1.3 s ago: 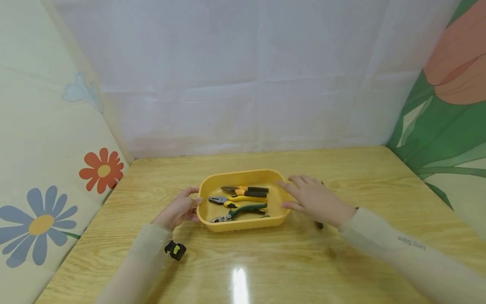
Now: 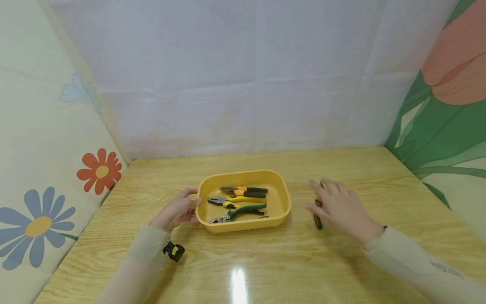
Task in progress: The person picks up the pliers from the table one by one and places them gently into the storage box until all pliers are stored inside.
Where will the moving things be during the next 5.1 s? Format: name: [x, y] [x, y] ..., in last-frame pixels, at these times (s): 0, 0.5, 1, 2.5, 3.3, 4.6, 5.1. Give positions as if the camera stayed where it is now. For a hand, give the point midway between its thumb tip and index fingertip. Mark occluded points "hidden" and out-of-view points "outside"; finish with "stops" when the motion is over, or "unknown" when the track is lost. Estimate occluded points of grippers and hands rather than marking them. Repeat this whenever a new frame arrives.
black and red-orange needle-nose pliers: [322, 203] [322, 203] [322, 203] [324, 202] [325, 201] [323, 191] [317, 188]
right hand: [314, 195] [318, 200] [319, 208] [322, 212] [324, 208] [323, 198] [317, 196]

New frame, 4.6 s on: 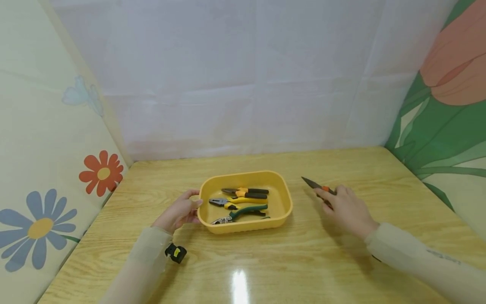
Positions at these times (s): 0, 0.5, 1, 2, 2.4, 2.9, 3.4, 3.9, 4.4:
black and red-orange needle-nose pliers: [324, 192] [318, 188] [308, 186] [292, 188] [288, 190] [277, 192] [269, 192] [263, 193] hidden
right hand: [324, 199] [318, 196] [307, 196] [293, 199] [289, 199] [279, 201] [270, 203] [264, 203] unknown

